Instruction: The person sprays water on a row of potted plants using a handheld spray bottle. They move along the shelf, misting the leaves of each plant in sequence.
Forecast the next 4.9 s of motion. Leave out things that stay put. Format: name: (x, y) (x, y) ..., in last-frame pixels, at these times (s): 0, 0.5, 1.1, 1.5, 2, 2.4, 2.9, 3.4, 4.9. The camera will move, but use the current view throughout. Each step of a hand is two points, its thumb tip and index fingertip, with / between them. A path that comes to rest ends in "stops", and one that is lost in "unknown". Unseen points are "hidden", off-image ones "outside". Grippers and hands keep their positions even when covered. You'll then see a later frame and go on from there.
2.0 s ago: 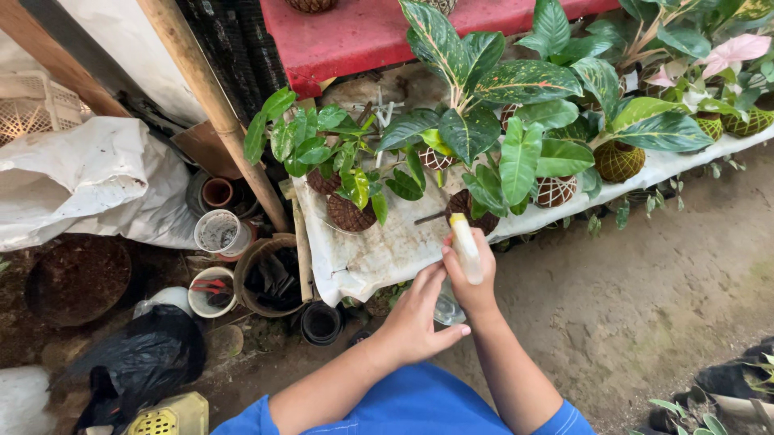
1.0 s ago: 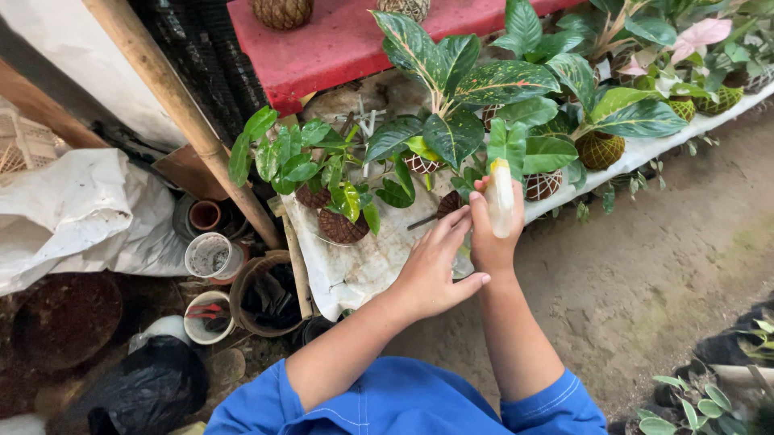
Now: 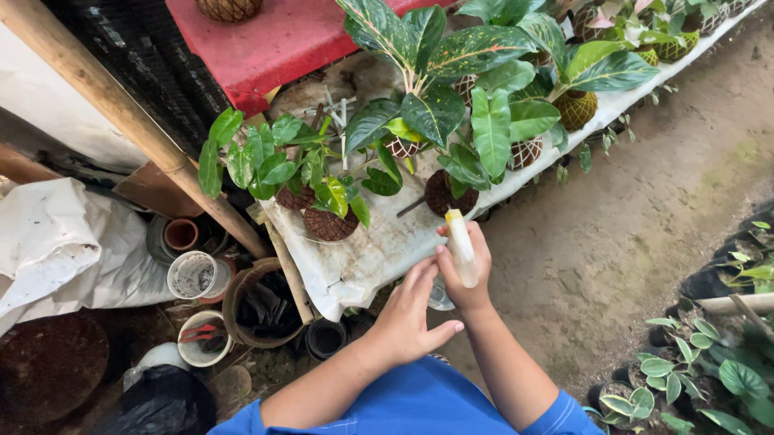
clear spray bottle with white head and yellow nozzle: (457, 263) (492, 280) (544, 283) (541, 289) (538, 293) (545, 282) (569, 270) (556, 274) (577, 243)
left hand: (459, 328)/(439, 255) (492, 345)/(479, 270) (551, 352)/(528, 279) (559, 351)/(524, 285) (560, 350)/(522, 288) (570, 344)/(529, 282) (585, 335)/(554, 267) (576, 335)/(541, 269) (591, 312)/(556, 241)
right hand: (440, 247)/(447, 229) (480, 259)/(489, 243) (525, 266)/(533, 252) (519, 276)/(523, 262) (517, 279)/(521, 266) (524, 271)/(526, 257) (546, 254)/(551, 244) (535, 261)/(539, 248) (560, 231)/(562, 218)

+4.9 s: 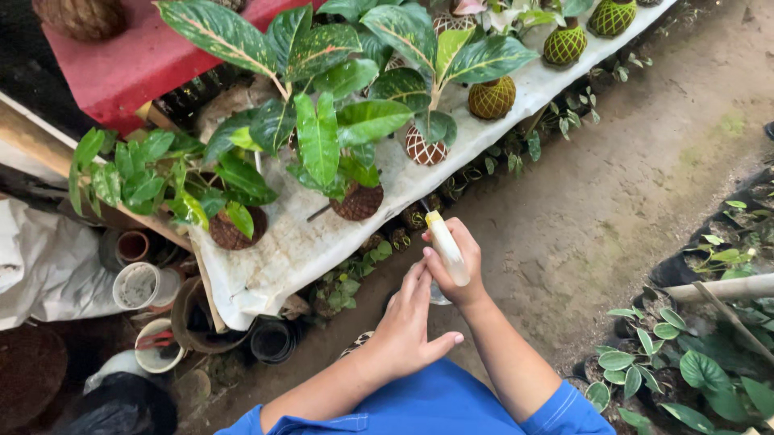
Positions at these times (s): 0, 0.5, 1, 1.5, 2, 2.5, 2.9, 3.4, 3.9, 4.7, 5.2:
clear spray bottle with white head and yellow nozzle: (446, 261) (452, 204) (457, 176) (479, 172) (531, 164) (532, 162) (522, 170) (536, 189) (538, 193) (566, 167) (583, 160)
left hand: (459, 338)/(425, 259) (459, 271)/(436, 200) (463, 243)/(442, 177) (482, 231)/(465, 164) (546, 218)/(516, 161) (563, 211)/(519, 165) (557, 217)/(508, 177) (571, 233)/(522, 194) (575, 235)/(522, 196) (598, 218)/(554, 169) (610, 216)/(572, 164)
right hand: (428, 249)/(430, 235) (437, 191)/(441, 179) (442, 169)/(443, 154) (465, 162)/(469, 150) (512, 154)/(516, 142) (512, 159)/(511, 147) (503, 168)/(500, 157) (517, 186)/(513, 175) (517, 191)/(513, 178) (547, 161)/(546, 148) (562, 155)/(562, 141)

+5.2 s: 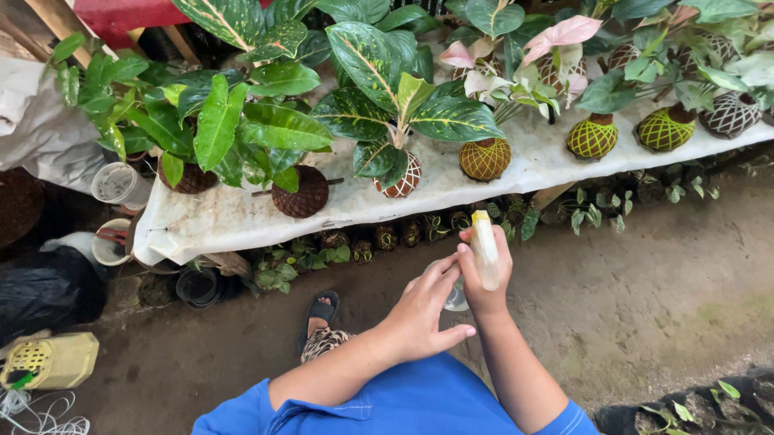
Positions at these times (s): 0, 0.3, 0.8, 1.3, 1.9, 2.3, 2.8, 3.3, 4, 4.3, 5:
clear spray bottle with white head and yellow nozzle: (476, 263) (458, 261) (443, 239) (460, 149) (468, 115) (461, 147) (444, 137) (481, 154) (566, 201) (578, 204) (592, 200)
left hand: (469, 336)/(461, 261) (453, 336)/(442, 263) (440, 306)/(428, 244) (461, 222)/(447, 159) (465, 180)/(456, 126) (448, 198)/(450, 154) (434, 192)/(430, 144) (480, 210)/(467, 159) (577, 251)/(555, 205) (591, 258)/(569, 210) (609, 257)/(584, 204)
right hand: (462, 248)/(470, 233) (442, 249)/(447, 233) (427, 229)/(428, 213) (445, 139)/(447, 121) (454, 105)/(456, 95) (451, 139)/(455, 128) (431, 132)/(434, 117) (464, 147)/(465, 133) (546, 195)/(546, 178) (556, 198)/(557, 181) (570, 192)/(569, 174)

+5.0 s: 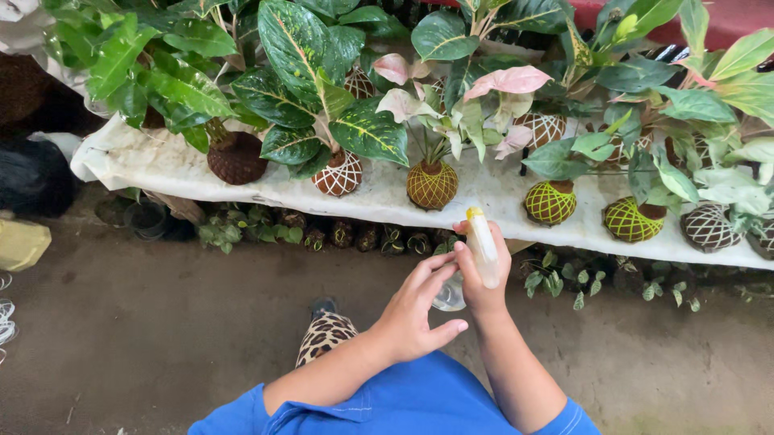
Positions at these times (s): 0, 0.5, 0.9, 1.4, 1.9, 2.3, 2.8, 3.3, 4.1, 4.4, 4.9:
clear spray bottle with white head and yellow nozzle: (473, 262) (496, 267) (505, 275) (501, 282) (475, 273) (464, 259) (482, 272) (502, 278) (507, 248) (511, 237) (495, 213)
left hand: (462, 328)/(458, 263) (481, 328)/(481, 260) (487, 330)/(490, 267) (482, 331)/(486, 270) (462, 329)/(461, 269) (456, 319)/(446, 261) (471, 325)/(469, 266) (485, 330)/(487, 274) (488, 312)/(492, 247) (494, 306)/(494, 237) (481, 286)/(474, 216)
right hand: (459, 247)/(466, 228) (486, 247)/(497, 233) (496, 254)/(506, 241) (491, 259)/(500, 246) (462, 258)/(467, 243) (447, 248)/(451, 234) (471, 253)/(479, 239) (488, 261)/(496, 246) (493, 232)/(501, 214) (494, 222)/(504, 202) (477, 198)/(486, 179)

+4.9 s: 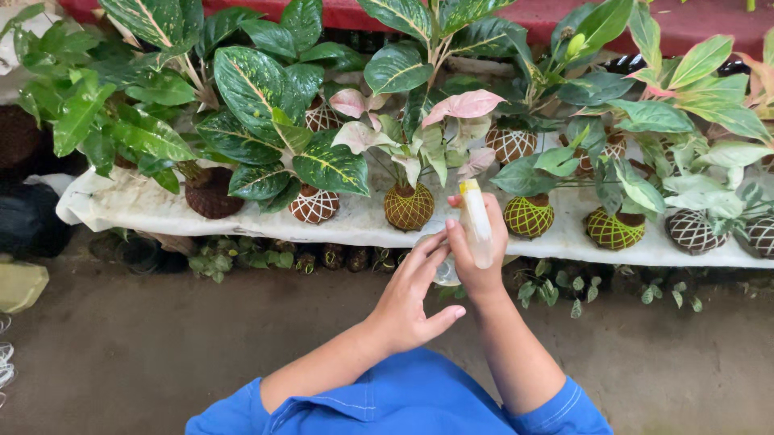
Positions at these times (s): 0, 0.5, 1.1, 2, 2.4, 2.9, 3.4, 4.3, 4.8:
clear spray bottle with white head and yellow nozzle: (469, 238) (475, 214) (476, 236) (458, 233) (541, 238) (573, 251) (639, 259) (666, 232) (687, 232)
left hand: (459, 313)/(448, 243) (460, 293)/(455, 219) (448, 292)/(458, 224) (443, 293)/(441, 229) (516, 306)/(520, 233) (563, 322)/(559, 248) (632, 328)/(624, 257) (670, 303)/(655, 233) (689, 303)/(677, 231)
right hand: (451, 223)/(459, 203) (461, 198)/(471, 178) (466, 219)/(478, 202) (445, 220)/(451, 201) (526, 221)/(536, 204) (556, 234)/(562, 221) (620, 242)/(627, 225) (641, 217)/(647, 202) (664, 213)/(672, 200)

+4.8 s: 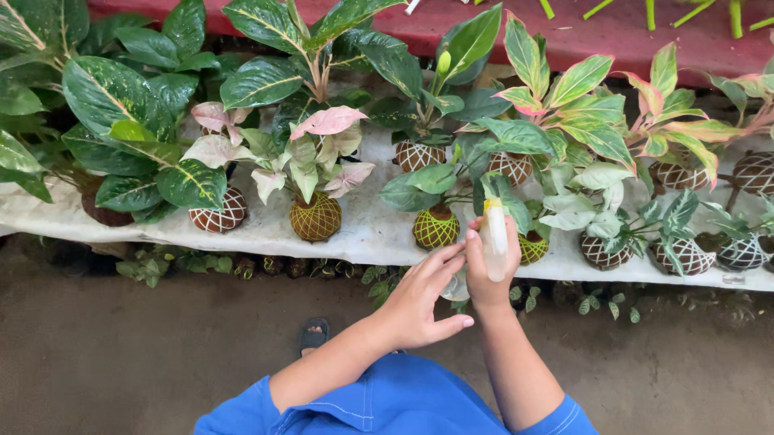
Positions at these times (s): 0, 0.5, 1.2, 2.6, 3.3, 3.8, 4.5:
clear spray bottle with white head and yellow nozzle: (483, 254) (482, 276) (477, 270) (497, 311) (470, 318) (477, 330) (442, 377)
left hand: (469, 326)/(466, 253) (468, 338)/(469, 272) (462, 338)/(461, 269) (474, 383)/(482, 307) (449, 394)/(456, 318) (441, 403)/(462, 328) outside/(428, 370)
right hand: (471, 233)/(481, 220) (471, 256)/(479, 244) (462, 254)/(475, 233) (484, 293)/(496, 275) (457, 301)/(462, 289) (470, 312)/(479, 300) (436, 357)/(450, 341)

